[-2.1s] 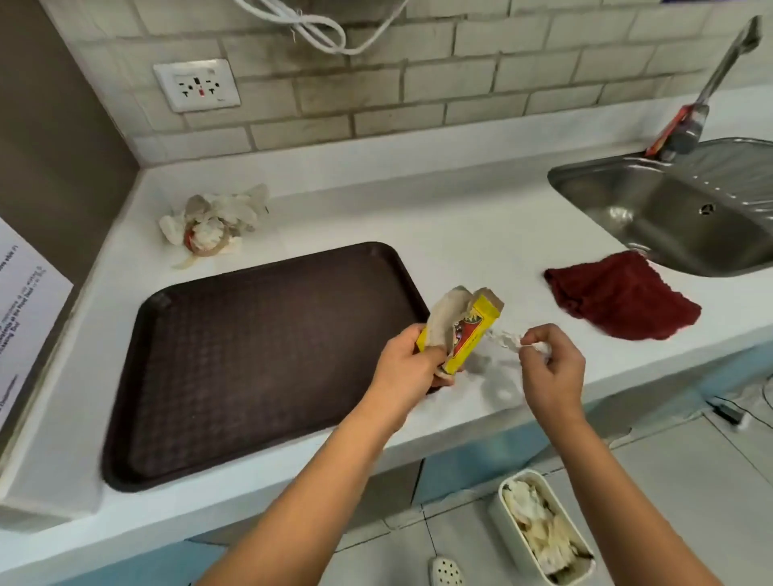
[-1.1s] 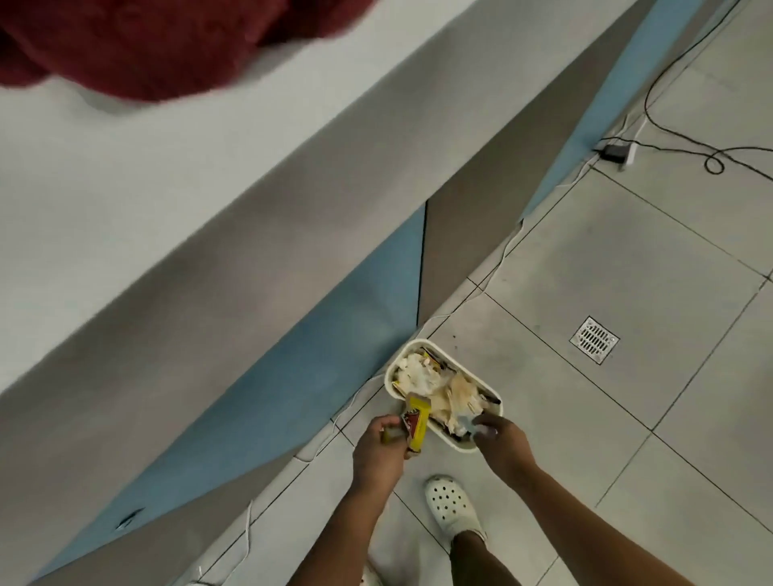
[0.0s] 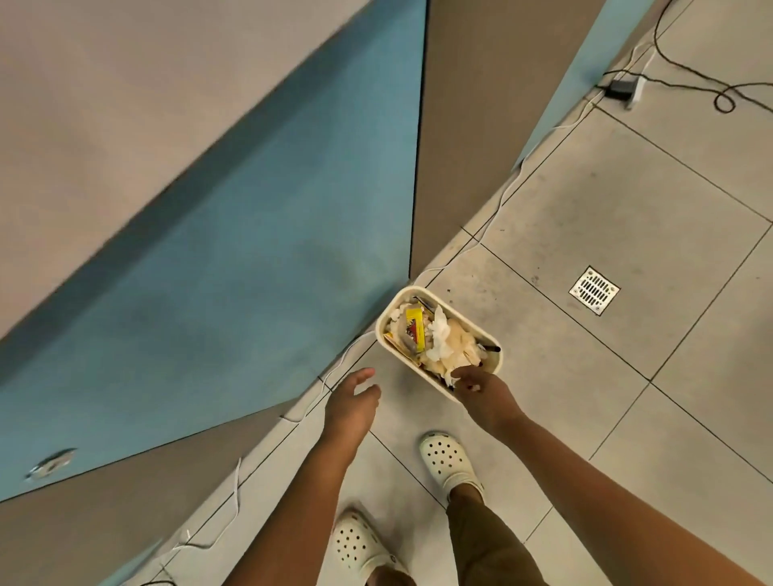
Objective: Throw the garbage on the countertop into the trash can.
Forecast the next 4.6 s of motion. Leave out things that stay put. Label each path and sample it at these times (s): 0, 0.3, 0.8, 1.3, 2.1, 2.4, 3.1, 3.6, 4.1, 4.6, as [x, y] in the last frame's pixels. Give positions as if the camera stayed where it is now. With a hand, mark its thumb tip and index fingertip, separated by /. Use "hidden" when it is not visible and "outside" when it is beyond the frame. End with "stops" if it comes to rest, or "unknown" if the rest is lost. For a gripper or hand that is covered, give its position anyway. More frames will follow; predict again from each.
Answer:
left hand: [370, 385]/[373, 367] [287, 423]/[308, 383] unknown
right hand: [457, 385]/[445, 376] [372, 418]/[346, 389] unknown

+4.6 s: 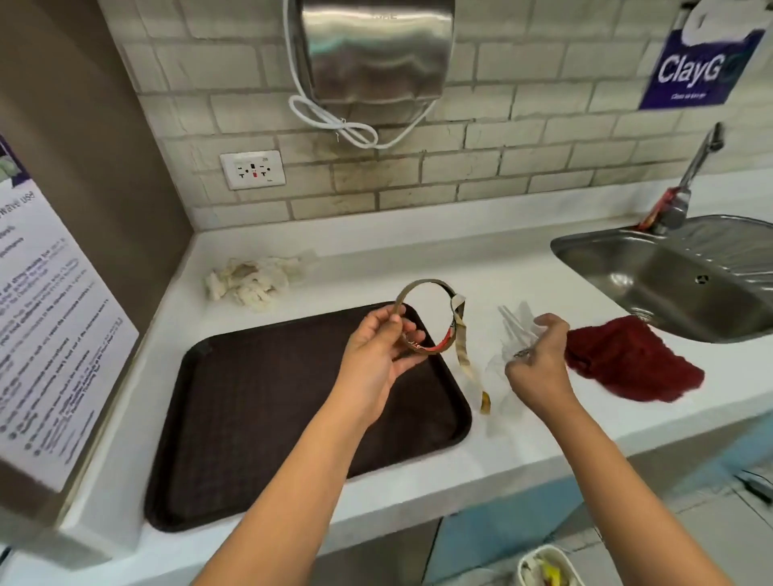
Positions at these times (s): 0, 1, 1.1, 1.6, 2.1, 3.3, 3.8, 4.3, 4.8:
cardboard tape ring: [428, 317] outside outside outside hidden hidden hidden outside hidden
clear plastic bag: [513, 350] outside outside outside outside outside outside outside hidden
left hand: [401, 319]/[412, 312] [585, 585]/[595, 582] outside/[592, 583] [558, 581]/[556, 567] outside/[552, 578] outside/[560, 585] [599, 582]/[599, 573] [681, 506]/[680, 490] [606, 393]/[602, 369]
right hand: [513, 366]/[532, 325] outside outside outside outside outside outside [703, 530]/[690, 501] [643, 399]/[628, 375]

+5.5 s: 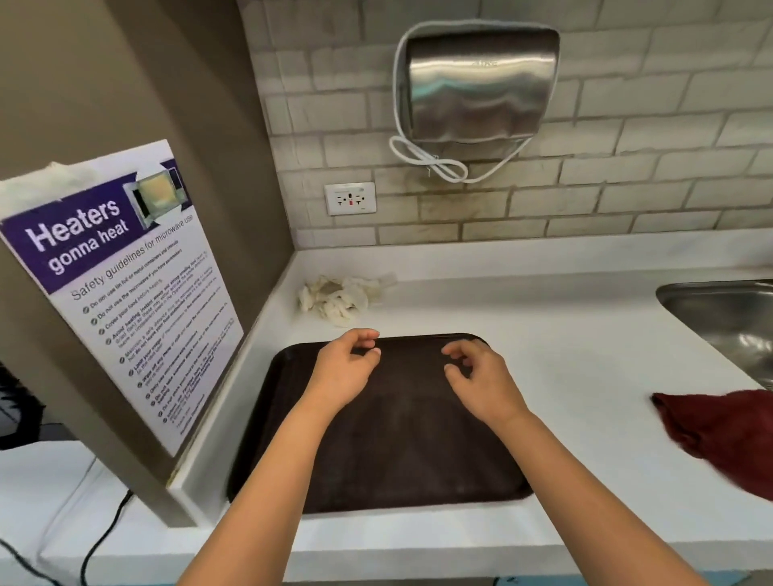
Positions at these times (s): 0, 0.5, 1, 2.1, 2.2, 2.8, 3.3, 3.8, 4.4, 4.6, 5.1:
crumpled white tissue: hidden hidden [311, 286] [314, 287] [316, 290] [315, 303] [323, 285] [380, 297] [535, 410] [645, 491] outside
small crumpled white tissue: hidden [358, 296] [358, 296] [379, 288] [388, 290] [402, 323] [424, 302] [460, 308] [609, 400] [720, 462] outside
left hand: [375, 347]/[378, 332] [334, 319]/[335, 310] [329, 307]/[335, 307] [309, 281]/[312, 276] [310, 283]/[311, 278] [308, 306]/[304, 295] [317, 283]/[314, 270] [373, 301]/[383, 280] [526, 423]/[540, 388] [641, 508]/[642, 466] outside
right hand: [448, 363]/[441, 349] [407, 329]/[400, 323] [370, 294]/[361, 293] [393, 272]/[388, 268] [398, 273]/[389, 269] [399, 322]/[410, 308] [423, 299]/[411, 296] [455, 297]/[454, 294] [609, 406]/[622, 386] [716, 477]/[731, 449] outside

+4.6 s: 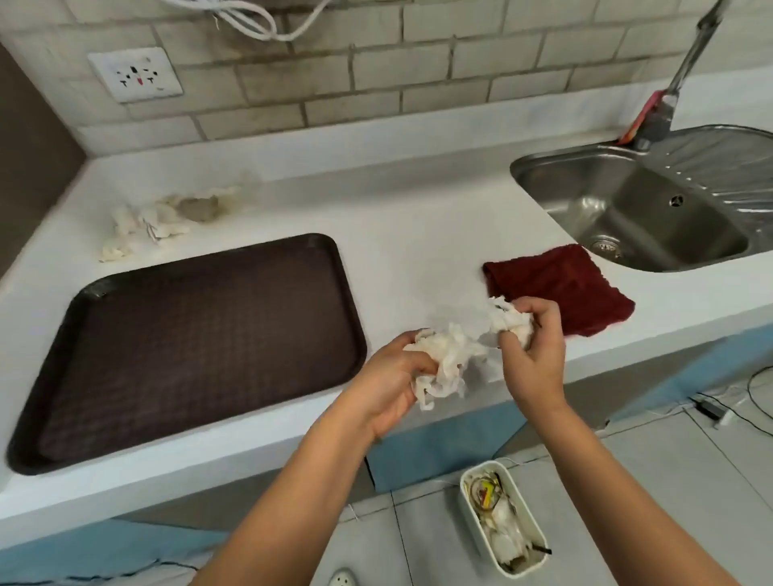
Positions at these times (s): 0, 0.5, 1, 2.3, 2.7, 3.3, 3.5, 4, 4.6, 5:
crumpled white tissue: [444, 361] [531, 498] [516, 501] [507, 510] [507, 510] hidden hidden hidden hidden hidden
small crumpled white tissue: [511, 321] [603, 472] [548, 527] [522, 535] [522, 535] hidden hidden hidden hidden hidden
left hand: [438, 377]/[446, 339] [544, 516]/[532, 484] [525, 510]/[518, 502] [530, 461]/[533, 451] [576, 387]/[580, 366] [262, 278]/[268, 260] [165, 257]/[173, 242] [130, 240]/[134, 228] [147, 203]/[142, 199] [149, 221]/[152, 216]
right hand: [504, 335]/[513, 309] [596, 487]/[599, 468] [550, 546]/[553, 526] [567, 491]/[561, 479] [603, 391]/[604, 375] [334, 290]/[322, 277] [266, 273]/[252, 262] [238, 247]/[226, 238] [209, 205]/[209, 194] [212, 209]/[210, 205]

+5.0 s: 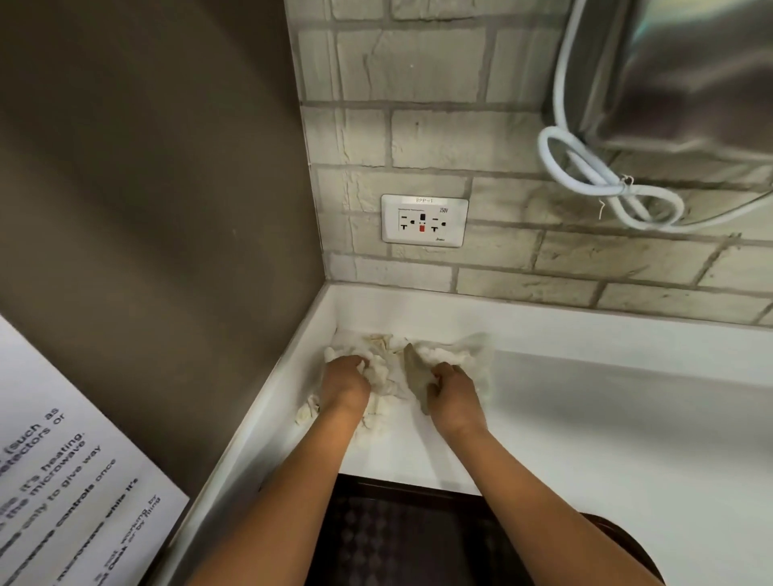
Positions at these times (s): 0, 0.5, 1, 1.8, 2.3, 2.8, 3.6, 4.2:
tissue wad with printed paper: [373, 372] [373, 357] [452, 393] outside hidden outside outside outside
gray-brown cardboard piece: [419, 376] [452, 389] [572, 444] outside hidden outside outside outside
left hand: [359, 373]/[360, 361] [342, 354]/[345, 329] [420, 416]/[448, 389] unknown
right hand: [437, 384]/[431, 370] [473, 410]/[464, 410] [608, 492]/[597, 482] unknown

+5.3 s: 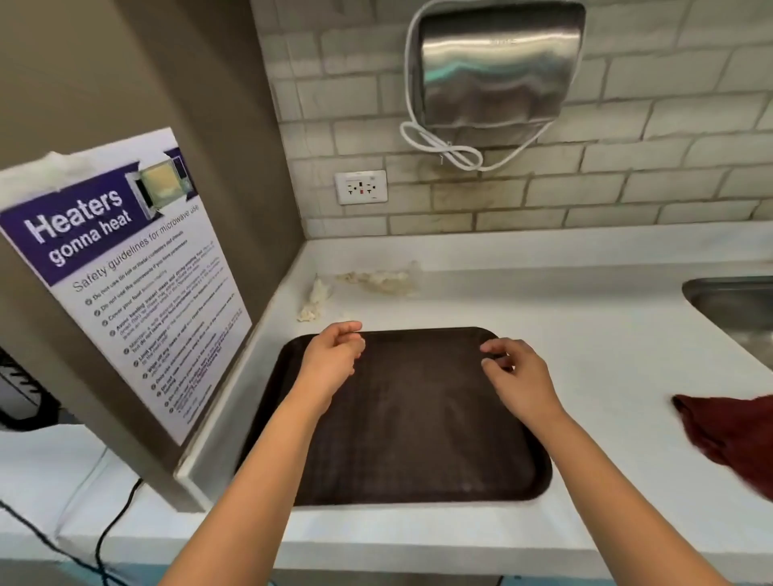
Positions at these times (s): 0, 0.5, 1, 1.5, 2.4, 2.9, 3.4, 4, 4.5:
bunch of white tissue scraps: [314, 300] [314, 300] [321, 291] [317, 289] [350, 275] [351, 281] [391, 281] [506, 413] outside
clear plastic scrap with tissue: [393, 282] [393, 282] [393, 282] [381, 280] [399, 286] [399, 283] [419, 284] [563, 416] outside
left hand: [356, 337]/[359, 323] [334, 308]/[325, 295] [335, 311]/[333, 308] [320, 288]/[330, 265] [351, 274]/[361, 260] [349, 286]/[358, 282] [395, 288]/[401, 272] [513, 416]/[523, 400] outside
right hand: [485, 360]/[478, 350] [447, 317]/[439, 309] [408, 288]/[403, 282] [378, 287]/[376, 266] [406, 290]/[404, 286] [409, 287]/[405, 286] [430, 284]/[423, 279] [588, 435]/[573, 427] outside

